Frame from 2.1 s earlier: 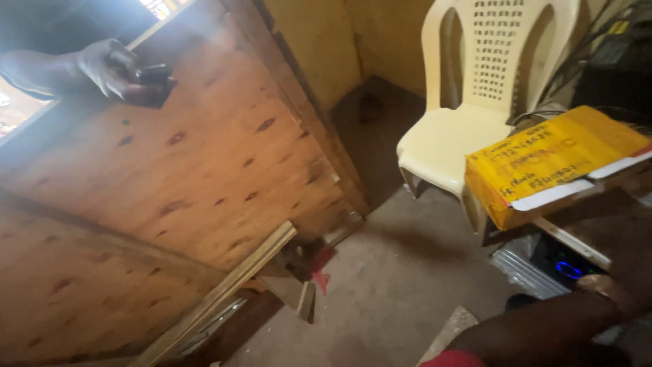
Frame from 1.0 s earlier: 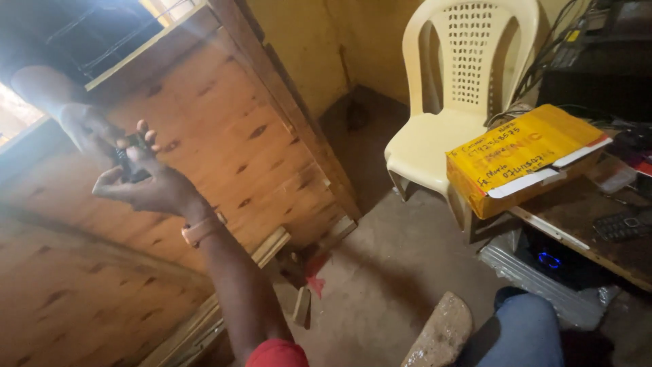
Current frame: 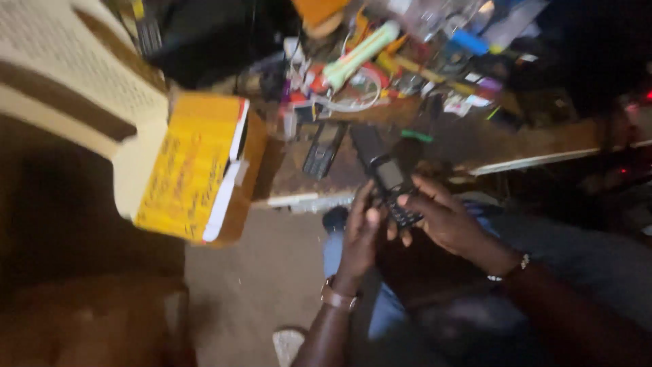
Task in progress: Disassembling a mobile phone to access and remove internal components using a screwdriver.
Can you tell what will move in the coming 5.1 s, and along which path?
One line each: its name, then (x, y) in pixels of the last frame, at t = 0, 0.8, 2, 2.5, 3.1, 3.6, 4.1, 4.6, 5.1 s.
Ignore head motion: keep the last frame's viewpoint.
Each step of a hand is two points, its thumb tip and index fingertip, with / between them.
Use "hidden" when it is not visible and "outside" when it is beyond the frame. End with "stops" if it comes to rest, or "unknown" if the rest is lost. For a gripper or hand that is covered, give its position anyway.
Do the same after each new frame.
black keypad phone with red battery: (395, 190) (403, 182) (410, 179) (402, 181) stops
left hand: (368, 208)/(368, 177) (393, 195)/(393, 162) (395, 195)/(401, 159) (380, 192)/(389, 161) stops
right hand: (398, 199)/(386, 184) (419, 194)/(393, 168) (409, 199)/(396, 166) (405, 222)/(397, 161) (404, 221)/(402, 154) (402, 221)/(406, 156) (402, 221)/(397, 161) (401, 222)/(393, 169) (400, 220)/(384, 182)

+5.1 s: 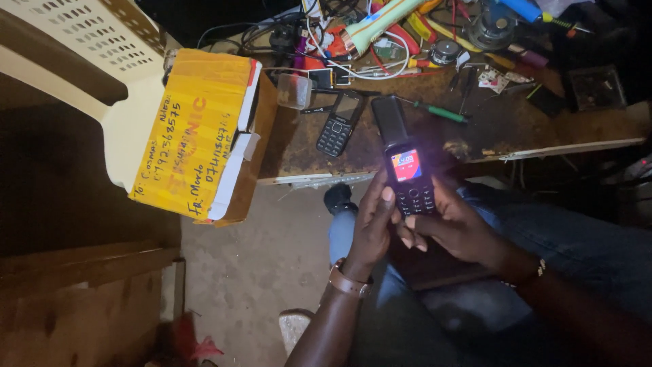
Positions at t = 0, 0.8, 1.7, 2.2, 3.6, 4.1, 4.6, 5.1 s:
black keypad phone with red battery: (410, 181) (408, 179) (389, 183) (398, 185) (387, 182) (384, 184) (376, 181) (368, 180)
dark phone back cover: hidden hidden hidden hidden hidden (389, 183) (418, 137) (407, 122)
left hand: (388, 194)/(395, 161) (384, 193)/(384, 158) (396, 190)/(368, 146) (413, 204)/(384, 149) (398, 193)/(362, 139) (386, 188)/(372, 149) (365, 192)/(362, 144) (352, 183)/(352, 140)
right hand: (408, 224)/(393, 184) (411, 223)/(402, 165) (408, 219)/(397, 183) (414, 223)/(397, 184) (414, 209)/(398, 166) (410, 217)/(390, 180) (438, 181)/(428, 157) (426, 155)/(408, 125)

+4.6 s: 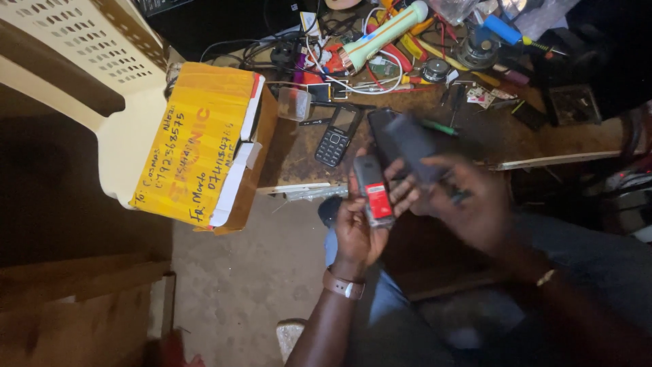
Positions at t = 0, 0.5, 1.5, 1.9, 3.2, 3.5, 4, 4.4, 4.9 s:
black keypad phone with red battery: (374, 190) (366, 188) (375, 189) (374, 187) (379, 190) (370, 142) (377, 158) stops
dark phone back cover: (414, 147) (402, 134) stops
green-handled screwdriver: (438, 126) (438, 126) (413, 158) (452, 145) (395, 220) (426, 171) (431, 170) (424, 178) (411, 173)
left hand: (364, 200)/(360, 154) (351, 191)/(351, 150) (354, 188)/(365, 150) (349, 183)/(371, 149) (345, 184)/(373, 150) (347, 150)/(349, 124) (350, 163)/(358, 123) stops
right hand: (432, 189)/(423, 167) (420, 165)/(403, 137) (431, 173)/(431, 161) (464, 162)/(457, 142) (409, 237)/(400, 225) (410, 198)/(394, 178) (419, 203)/(403, 192) (412, 205)/(401, 190) (417, 198)/(398, 186)

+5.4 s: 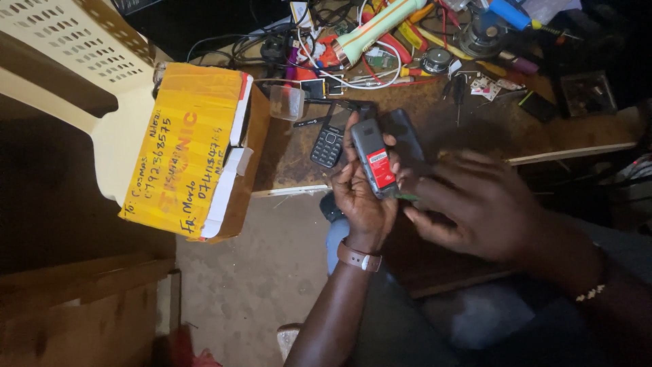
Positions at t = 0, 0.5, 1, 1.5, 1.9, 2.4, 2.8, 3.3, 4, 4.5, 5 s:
black keypad phone with red battery: (375, 157) (376, 158) (375, 158) (377, 157) (376, 157) (376, 158) (377, 157) (373, 155) (381, 156) (376, 155) (363, 150)
green-handled screwdriver: (406, 196) (408, 195) (432, 185) (420, 190) (412, 191) (406, 193) (418, 191) (444, 173) (452, 160) (429, 186) (401, 184)
left hand: (347, 164)/(353, 117) (350, 163)/(353, 116) (349, 164)/(351, 117) (350, 164)/(354, 116) (350, 163)/(354, 116) (351, 163)/(355, 116) (351, 163)/(354, 115) (345, 158)/(351, 114) (342, 146)/(372, 111) (324, 146)/(370, 106) (343, 142)/(351, 105)
right hand: (415, 204)/(399, 190) (411, 199)/(403, 188) (434, 194)/(426, 172) (416, 199)/(408, 179) (415, 207)/(400, 189) (414, 200)/(401, 184) (414, 198)/(405, 183) (447, 183)/(441, 163) (451, 171)/(451, 159) (429, 191)/(428, 182) (406, 206)/(399, 174)

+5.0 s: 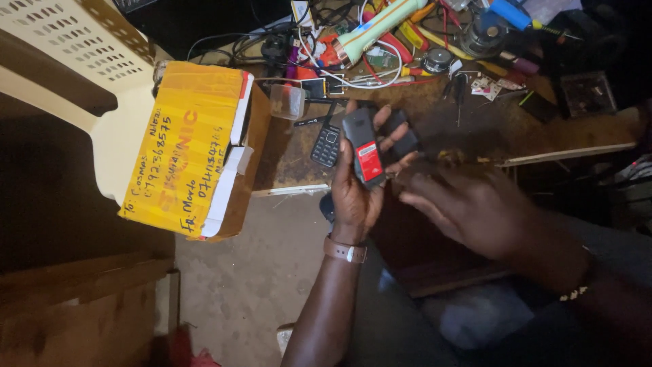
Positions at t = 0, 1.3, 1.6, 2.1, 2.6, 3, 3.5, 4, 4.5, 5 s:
black keypad phone with red battery: (364, 149) (357, 148) (361, 148) (365, 149) (364, 149) (365, 149) (363, 149) (363, 148) (386, 151) (390, 154)
green-handled screwdriver: (401, 183) hidden (406, 179) (414, 183) (414, 177) (419, 177) (421, 175) (428, 175) (457, 145) (436, 165)
left hand: (344, 141)/(352, 104) (334, 145)/(346, 107) (337, 144)/(349, 107) (340, 144)/(353, 108) (341, 145)/(355, 107) (339, 144)/(353, 106) (338, 144)/(352, 107) (337, 142)/(351, 107) (363, 143)/(392, 120) (347, 142)/(393, 115)
right hand: (406, 205)/(399, 173) (412, 200)/(392, 185) (413, 196)/(407, 168) (429, 197)/(400, 168) (425, 182)/(414, 166) (426, 189)/(413, 176) (415, 195)/(413, 168) (431, 183)/(428, 160) (445, 147)/(447, 135) (437, 177)/(435, 152)

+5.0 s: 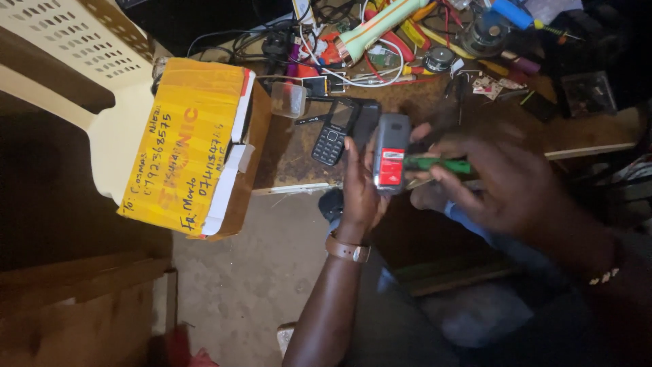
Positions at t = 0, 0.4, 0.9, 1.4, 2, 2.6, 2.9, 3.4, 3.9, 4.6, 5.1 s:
black keypad phone with red battery: (391, 153) (401, 156) (407, 160) (405, 156) (406, 156) (405, 156) (404, 157) (398, 153) (391, 152) stops
green-handled screwdriver: (438, 164) (429, 167) (436, 167) (445, 161) (443, 159) (442, 159) (442, 159) (455, 158) (455, 146) (451, 161) (419, 158)
left hand: (348, 141)/(395, 114) (356, 145)/(404, 113) (364, 153)/(413, 127) (363, 153)/(404, 123) (367, 152)/(405, 117) (367, 151)/(404, 117) (367, 150)/(403, 117) (358, 147)/(401, 115) (359, 145)/(402, 125) (343, 143)/(399, 114) (368, 144)/(401, 126)
right hand: (440, 176)/(438, 152) (426, 175)/(431, 159) (444, 183)/(423, 161) (437, 186)/(432, 159) (449, 184)/(428, 153) (449, 177)/(431, 145) (448, 185)/(435, 151) (454, 168)/(447, 145) (452, 150)/(450, 140) (452, 166)/(447, 152) (442, 176)/(421, 158)

